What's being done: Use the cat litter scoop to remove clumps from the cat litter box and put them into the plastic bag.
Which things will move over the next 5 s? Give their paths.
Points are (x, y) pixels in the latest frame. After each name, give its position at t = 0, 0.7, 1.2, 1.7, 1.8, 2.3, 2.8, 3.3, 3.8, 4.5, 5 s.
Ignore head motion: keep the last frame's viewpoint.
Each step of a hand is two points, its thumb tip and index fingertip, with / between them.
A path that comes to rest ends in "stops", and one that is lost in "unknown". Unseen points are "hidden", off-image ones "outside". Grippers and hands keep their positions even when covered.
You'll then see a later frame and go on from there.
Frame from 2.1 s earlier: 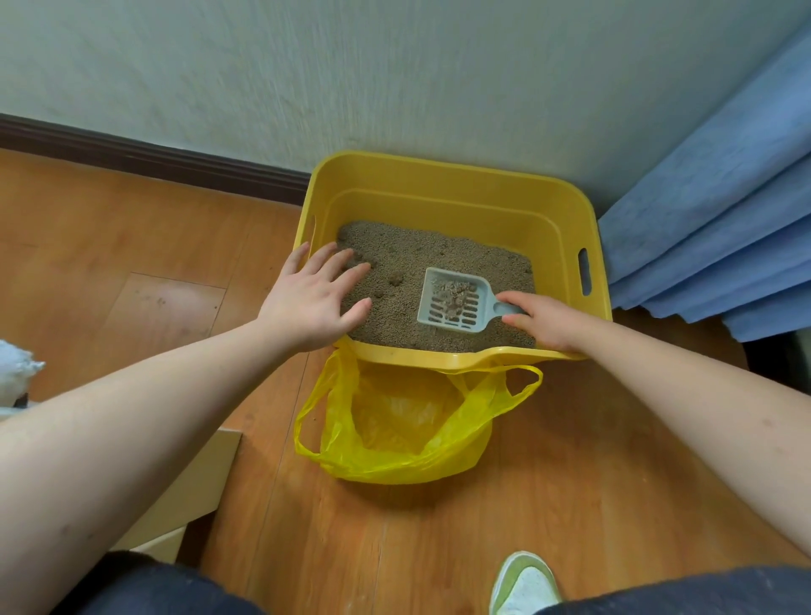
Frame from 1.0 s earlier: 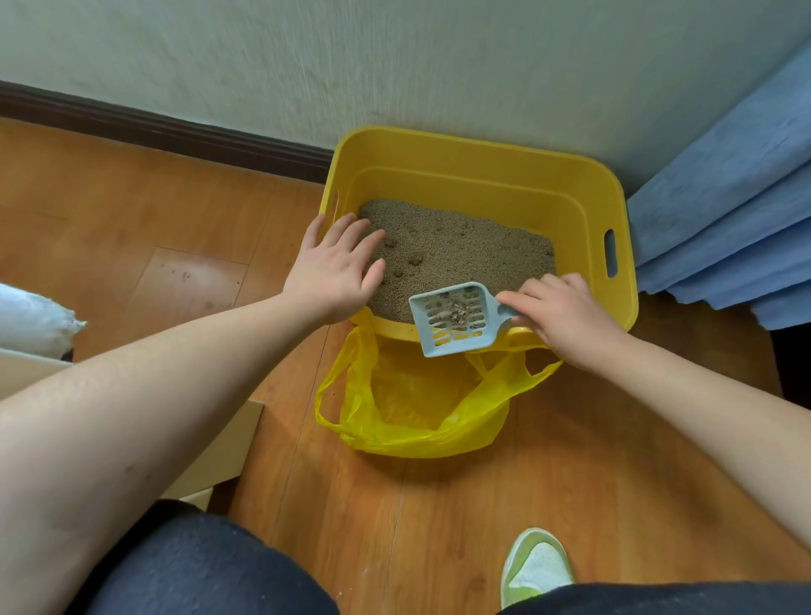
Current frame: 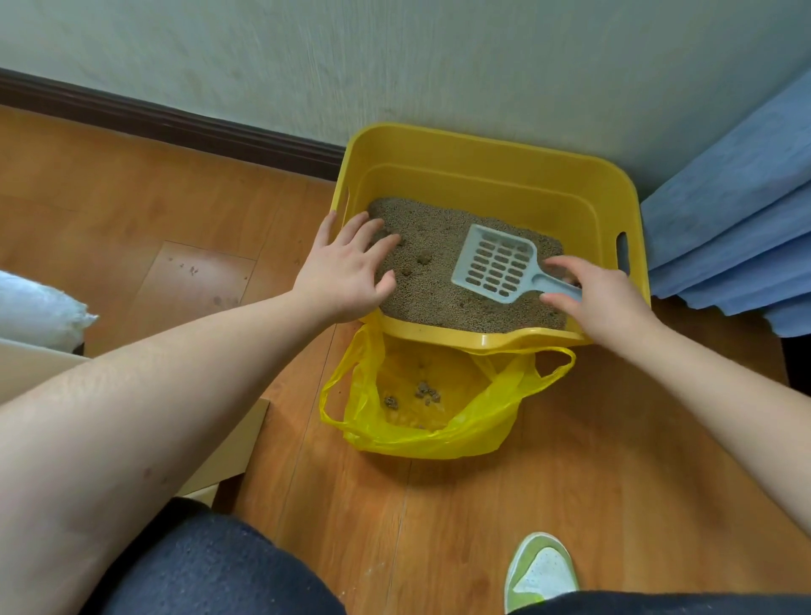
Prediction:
light blue litter scoop: (504, 268) (459, 271) (422, 256) (411, 239) (412, 235) (410, 234) (406, 232) (426, 241) (465, 268) (460, 333) (468, 358)
left hand: (393, 268)/(395, 233) (386, 263)/(377, 219) stops
right hand: (545, 293)/(544, 263) (493, 263)/(487, 265) (450, 256)/(445, 258) (442, 236)/(435, 238) (440, 230)/(434, 232) (442, 229)/(434, 230) (442, 232)/(435, 231) (469, 241)/(459, 243) (513, 267)/(500, 270) (526, 319)/(505, 313) (528, 344)/(512, 342)

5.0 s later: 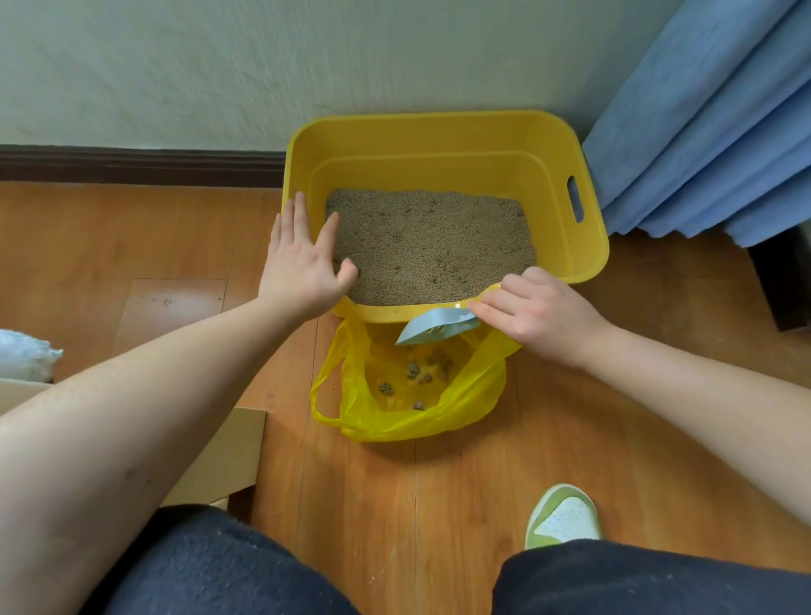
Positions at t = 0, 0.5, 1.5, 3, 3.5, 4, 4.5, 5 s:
light blue litter scoop: (441, 325) (441, 288) (384, 260) (448, 241) (432, 274) (426, 332) (451, 247) (444, 269)
left hand: (348, 258)/(331, 212) (343, 255)/(332, 214) (329, 242)/(318, 204) (336, 253)/(327, 215) (339, 255)/(328, 214) stops
right hand: (494, 298)/(480, 301) (513, 257)/(496, 256) (409, 246)/(408, 248) (495, 225)/(486, 228) (485, 250)/(473, 251) (478, 302)/(469, 311) (513, 221)/(493, 223) (468, 239)/(465, 237)

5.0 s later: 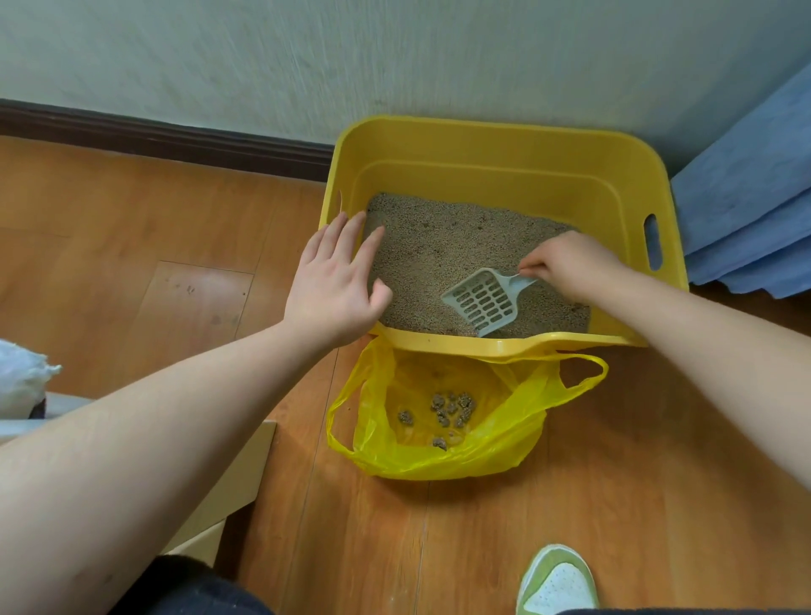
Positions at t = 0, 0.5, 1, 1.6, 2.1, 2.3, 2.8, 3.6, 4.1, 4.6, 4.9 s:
light blue litter scoop: (488, 298) (450, 298) (484, 277) (545, 222) (562, 283) (537, 279) (453, 240) (424, 237) (496, 240) (497, 263) (498, 280)
right hand: (521, 270)/(517, 266) (492, 282)/(485, 282) (537, 269)/(527, 270) (605, 240)/(589, 237) (622, 271)/(603, 263) (591, 277)/(575, 267) (486, 242)/(482, 242) (465, 234)/(453, 236) (552, 248)/(535, 245) (557, 265)/(538, 266) (558, 279)/(541, 280)

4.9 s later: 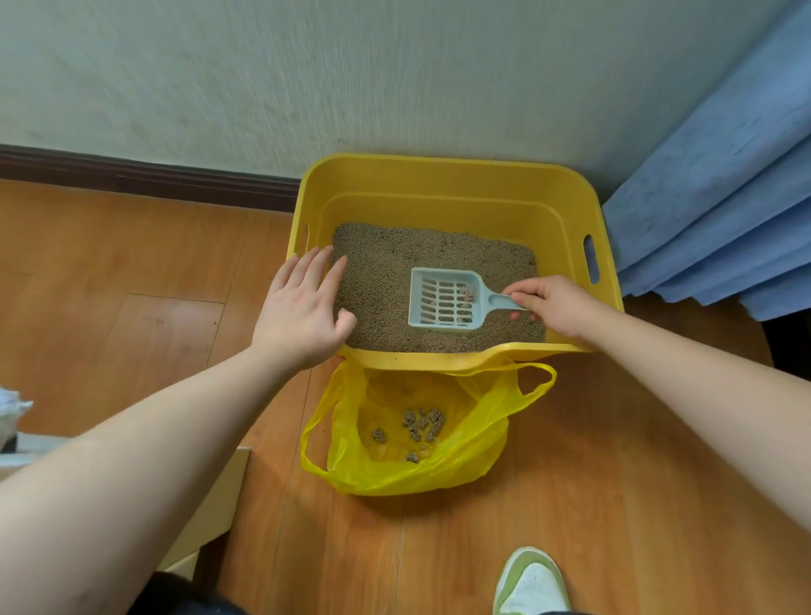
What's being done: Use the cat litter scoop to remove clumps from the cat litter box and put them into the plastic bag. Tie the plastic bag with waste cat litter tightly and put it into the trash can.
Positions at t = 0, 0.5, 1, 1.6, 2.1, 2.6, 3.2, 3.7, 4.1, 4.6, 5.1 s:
light blue litter scoop: (456, 299) (443, 338) (432, 397) (448, 338) (449, 309) (406, 306) (416, 307) stops
yellow plastic bag: (418, 431) (418, 431) (418, 431) (418, 431) (418, 431) (418, 431) (418, 431) (416, 430) (423, 458) outside hidden
left hand: (345, 308)/(338, 260) (346, 304)/(338, 255) (341, 301)/(336, 256) (338, 298)/(334, 258) (349, 327)/(338, 288) (368, 378)/(373, 349) (338, 391)/(302, 395) (338, 401)/(318, 426) (338, 470)/(330, 495) (341, 604)/outside unknown
right hand: (510, 296)/(495, 298) (513, 322)/(491, 321) (496, 379)/(484, 379) (533, 330)/(512, 323) (506, 296)/(487, 300) (453, 312)/(430, 296) (548, 345)/(563, 352) (535, 379)/(527, 395) (522, 526)/(525, 564) outside unknown

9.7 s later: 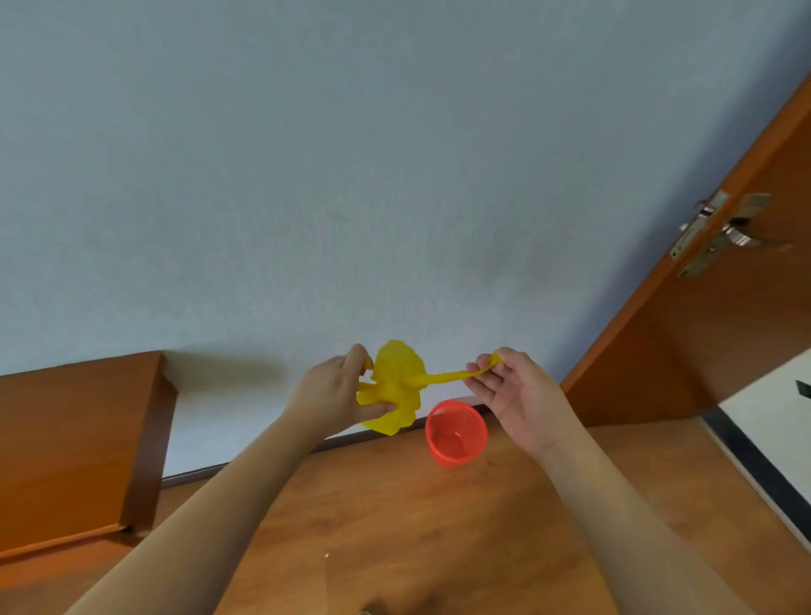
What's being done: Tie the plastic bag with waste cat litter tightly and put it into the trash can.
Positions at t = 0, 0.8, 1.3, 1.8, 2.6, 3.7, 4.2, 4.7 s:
yellow plastic bag: (395, 385) (494, 342) (511, 355) (481, 392) (457, 425) (448, 432) stops
left hand: (390, 404)/(366, 364) (497, 329)/(499, 315) (526, 357)/(506, 342) (487, 392)/(476, 382) (458, 427)/(450, 421) (454, 436)/(444, 418) (464, 417)/(451, 402) (473, 391)/(455, 379)
right hand: (493, 356)/(498, 362) (516, 347)/(518, 327) (539, 347)/(534, 333) (503, 386)/(500, 375) (469, 422)/(468, 416) (462, 433)/(459, 420) (479, 423)/(476, 409) (490, 391)/(488, 376)

